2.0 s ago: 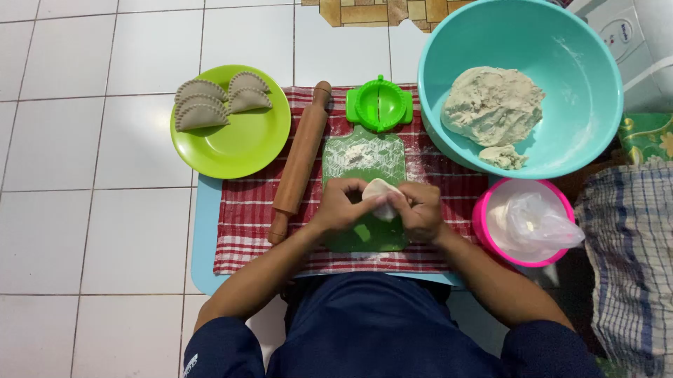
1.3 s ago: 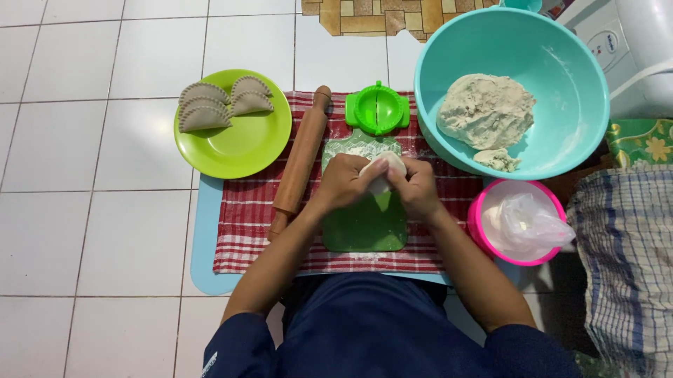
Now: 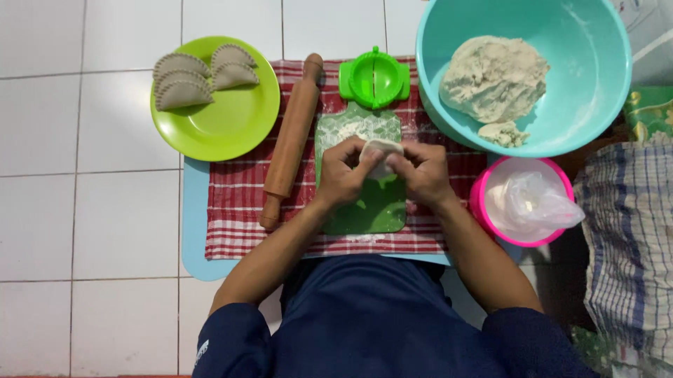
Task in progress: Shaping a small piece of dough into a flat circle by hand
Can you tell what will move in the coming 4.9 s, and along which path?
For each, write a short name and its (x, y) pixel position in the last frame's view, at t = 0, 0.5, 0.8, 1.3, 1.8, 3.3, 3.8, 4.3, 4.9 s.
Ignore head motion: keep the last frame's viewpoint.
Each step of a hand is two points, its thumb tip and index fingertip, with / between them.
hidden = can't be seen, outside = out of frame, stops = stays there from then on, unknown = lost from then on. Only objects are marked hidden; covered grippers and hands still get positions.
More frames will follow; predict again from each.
small piece of white dough: (381, 159) (383, 168) (378, 163) (380, 157) (370, 151) (385, 159) (385, 166) (383, 169) (388, 180)
left hand: (380, 149)/(376, 156) (377, 147)/(378, 148) (375, 148)/(376, 149) (384, 150)/(375, 155) (370, 143)/(364, 149) (378, 159)/(377, 194) (376, 157)/(372, 191) (379, 161)/(367, 184) (381, 156)/(380, 171)
right hand: (387, 152)/(389, 162) (396, 147)/(392, 158) (388, 150)/(388, 152) (391, 145)/(394, 142) (414, 133)/(410, 139) (378, 171)/(389, 188) (391, 163)/(390, 188) (382, 165)/(391, 188) (391, 160)/(396, 182)

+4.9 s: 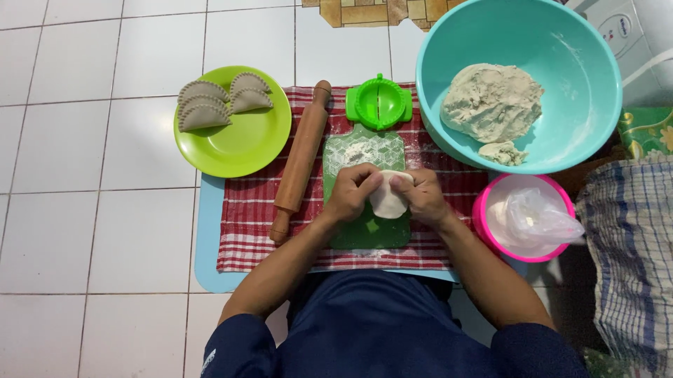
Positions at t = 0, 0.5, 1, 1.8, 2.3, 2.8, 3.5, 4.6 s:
small piece of white dough: (390, 194) (386, 184) (389, 193) (383, 179) (382, 173) (377, 163) (387, 173) (386, 168)
left hand: (382, 171)/(381, 186) (381, 170)/(378, 179) (390, 183)/(382, 186) (387, 180)/(381, 171) (378, 170)/(376, 178) (377, 159)/(380, 161) (385, 169)/(386, 158) (384, 171)/(380, 156)
right hand: (393, 176)/(398, 196) (394, 172)/(395, 190) (394, 173)/(403, 196) (384, 187)/(394, 191) (385, 178)/(392, 181) (396, 167)/(389, 164) (405, 169)/(390, 157) (401, 161)/(404, 152)

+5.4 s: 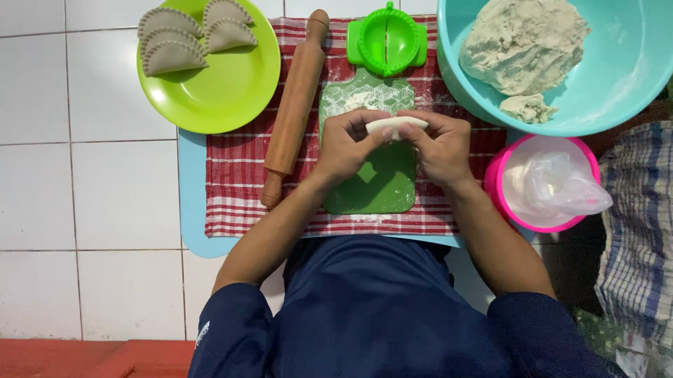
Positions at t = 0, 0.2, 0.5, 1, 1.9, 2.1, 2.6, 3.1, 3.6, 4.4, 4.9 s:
small piece of white dough: (396, 126) (398, 125) (404, 118) (400, 112) (391, 132) (388, 131) (385, 132) (394, 149) (397, 156) (397, 131) (400, 128)
left hand: (389, 130)/(386, 114) (383, 125)/(386, 111) (392, 139)/(392, 110) (403, 159)/(393, 101) (392, 129)/(395, 112) (385, 121)/(391, 109) (388, 122)/(391, 114) (405, 156)/(403, 139) (407, 166)/(396, 150) (396, 133)/(396, 115) (389, 124)/(388, 111)
right hand: (402, 123)/(401, 110) (396, 131)/(404, 106) (404, 119)/(413, 99) (397, 137)/(410, 102) (392, 137)/(395, 115) (382, 143)/(397, 108) (382, 144)/(397, 117) (381, 153)/(386, 130) (379, 155)/(387, 146) (394, 144)/(400, 118) (405, 125)/(403, 117)

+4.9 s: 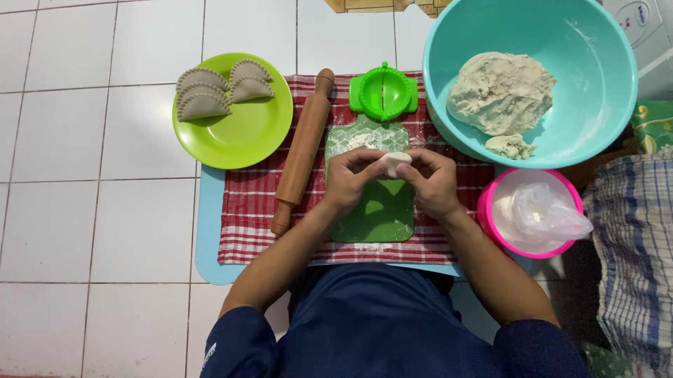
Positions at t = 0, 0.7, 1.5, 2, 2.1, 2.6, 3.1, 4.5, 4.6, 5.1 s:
small piece of white dough: (395, 164) (395, 161) (394, 183) (386, 185) (385, 185) (390, 186) (391, 188) stops
left hand: (385, 160)/(384, 149) (384, 160)/(391, 148) (391, 167)/(386, 172) (401, 182)/(401, 174) (399, 186)/(398, 176) (402, 193)/(401, 171) (405, 194)/(400, 165) (403, 206)/(399, 191) (400, 203)/(397, 189) (403, 197)/(400, 184)
right hand: (399, 161)/(398, 155) (392, 164)/(395, 151) (382, 175)/(386, 164) (384, 178)/(382, 163) (381, 182)/(380, 164) (385, 188)/(383, 161) (380, 188)/(377, 171) (377, 190)/(383, 185) (376, 192)/(387, 186) (381, 188)/(383, 187)

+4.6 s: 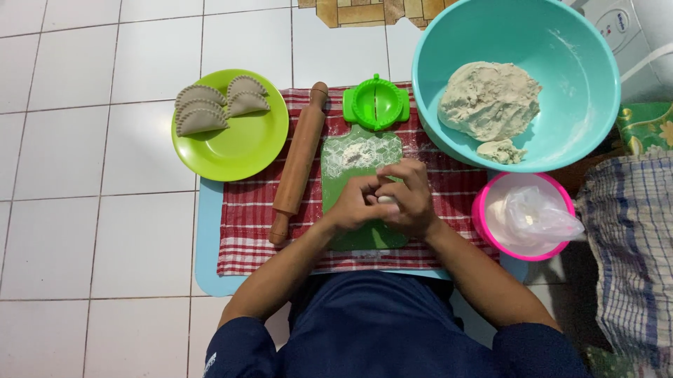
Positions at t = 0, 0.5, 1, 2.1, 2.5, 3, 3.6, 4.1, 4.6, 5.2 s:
small piece of white dough: (387, 202) (385, 199) (381, 190) (382, 190) (383, 194) (385, 194) (385, 191) (386, 192) (384, 188) (387, 193)
left hand: (394, 209)/(391, 196) (396, 203)/(393, 190) (390, 192)/(387, 172) (389, 188)/(388, 166) (393, 197)/(394, 173) (393, 197)/(394, 170) (390, 197)/(392, 169) (390, 189)/(393, 168) (383, 181)/(385, 165) (391, 193)/(391, 170)
right hand: (369, 199)/(380, 193) (374, 195)/(376, 194) (370, 193)/(371, 168) (377, 187)/(380, 174) (375, 196)/(372, 181) (376, 197)/(374, 178) (378, 197)/(378, 178) (376, 190)/(378, 179) (378, 185)/(381, 178) (382, 189)/(377, 179)

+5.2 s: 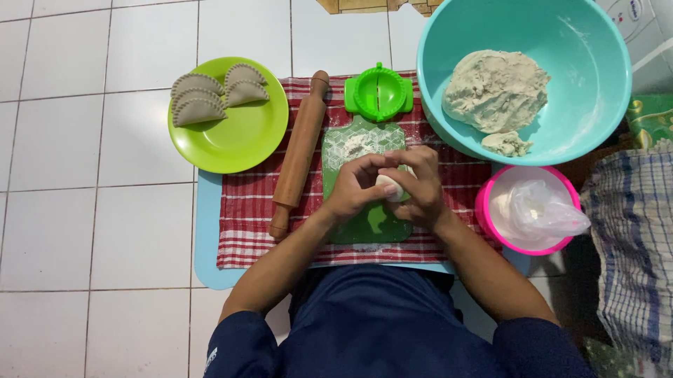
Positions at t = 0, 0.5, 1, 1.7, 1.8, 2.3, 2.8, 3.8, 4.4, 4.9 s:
small piece of white dough: (390, 187) (390, 187) (392, 182) (395, 189) (394, 191) (396, 195) (395, 193) (387, 172) (387, 168) (390, 162)
left hand: (394, 187)/(394, 164) (395, 189)/(397, 162) (395, 183)/(395, 163) (398, 186)/(396, 162) (397, 191)/(397, 162) (400, 199)/(400, 164) (399, 195)/(398, 166) (375, 162)/(377, 162) (376, 160)/(385, 155) (385, 165)/(385, 155)
right hand: (385, 184)/(380, 173) (382, 185)/(380, 173) (379, 180)/(380, 158) (379, 184)/(382, 165) (377, 186)/(377, 170) (372, 185)/(386, 182) (377, 190)/(386, 179) (381, 184)/(390, 158) (386, 170)/(390, 160) (384, 172)/(396, 149)

